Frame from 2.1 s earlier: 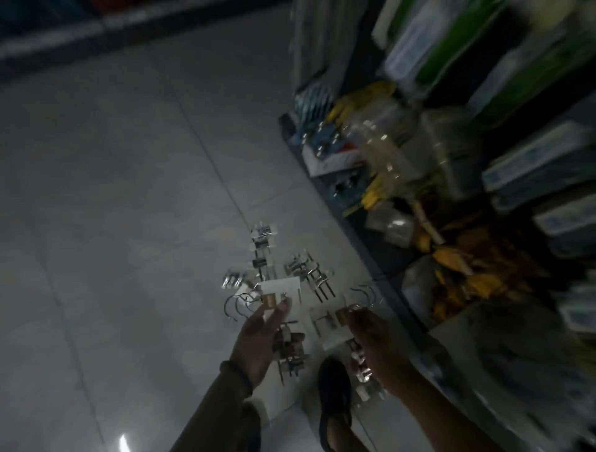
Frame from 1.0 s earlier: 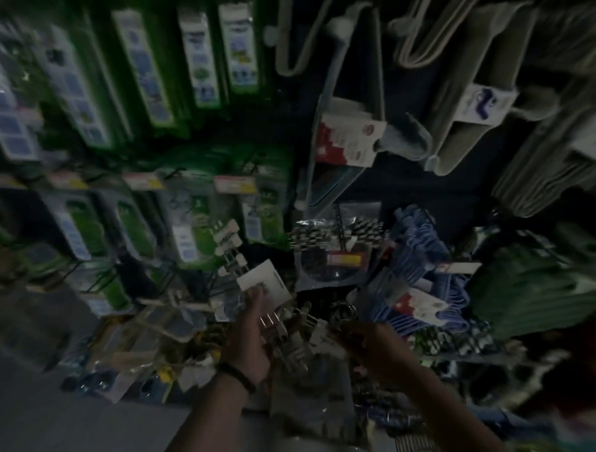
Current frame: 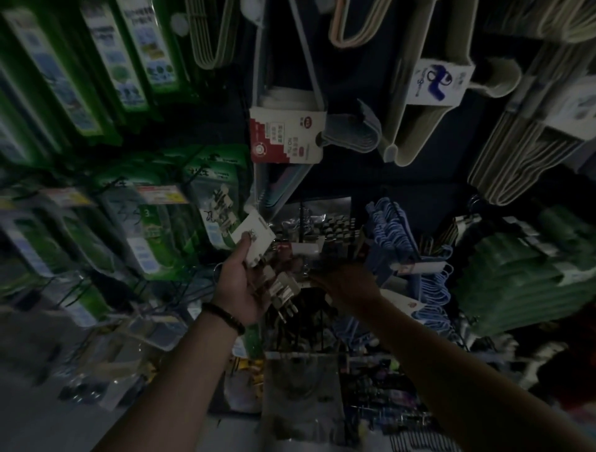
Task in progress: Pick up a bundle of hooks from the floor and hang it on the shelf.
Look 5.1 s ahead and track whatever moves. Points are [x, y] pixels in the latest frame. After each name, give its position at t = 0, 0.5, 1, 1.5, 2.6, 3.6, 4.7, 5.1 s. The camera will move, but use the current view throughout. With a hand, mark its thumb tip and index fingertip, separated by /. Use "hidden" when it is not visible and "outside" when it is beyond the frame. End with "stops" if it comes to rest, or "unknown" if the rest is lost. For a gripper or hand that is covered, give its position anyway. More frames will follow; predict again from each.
bundle of metal clip hooks with white label: [321, 280] [322, 236] [307, 233] hidden [320, 233] stops
bundle of metal clip hooks with white label: [253, 242] [255, 243] [266, 251] [268, 240] [310, 304] [305, 239] hidden hidden
left hand: [249, 235]/[282, 244] [253, 237]/[280, 245] [265, 244]/[277, 248] [292, 267]/[293, 267] [296, 244]/[289, 245] [295, 247]/[292, 251] outside outside
right hand: [314, 285]/[307, 273] [321, 253]/[318, 243] [324, 225]/[322, 220] [283, 246]/[282, 242] [320, 309]/[312, 302] [317, 262]/[317, 250] outside outside

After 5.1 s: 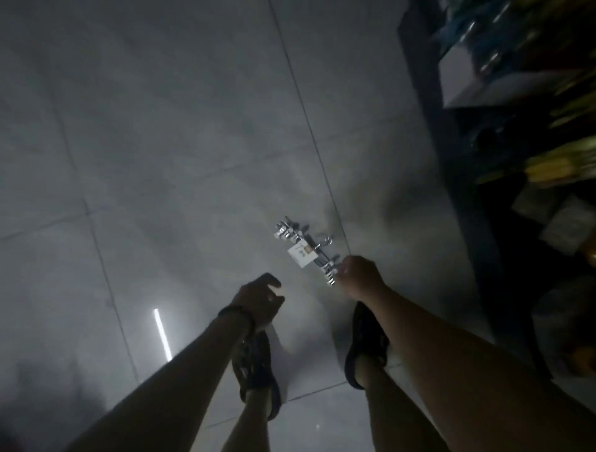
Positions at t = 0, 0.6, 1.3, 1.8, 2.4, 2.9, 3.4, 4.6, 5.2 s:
left hand: [283, 298]/[281, 290] [294, 277]/[291, 269] outside unknown
right hand: [334, 273]/[338, 277] [323, 270]/[329, 267] unknown

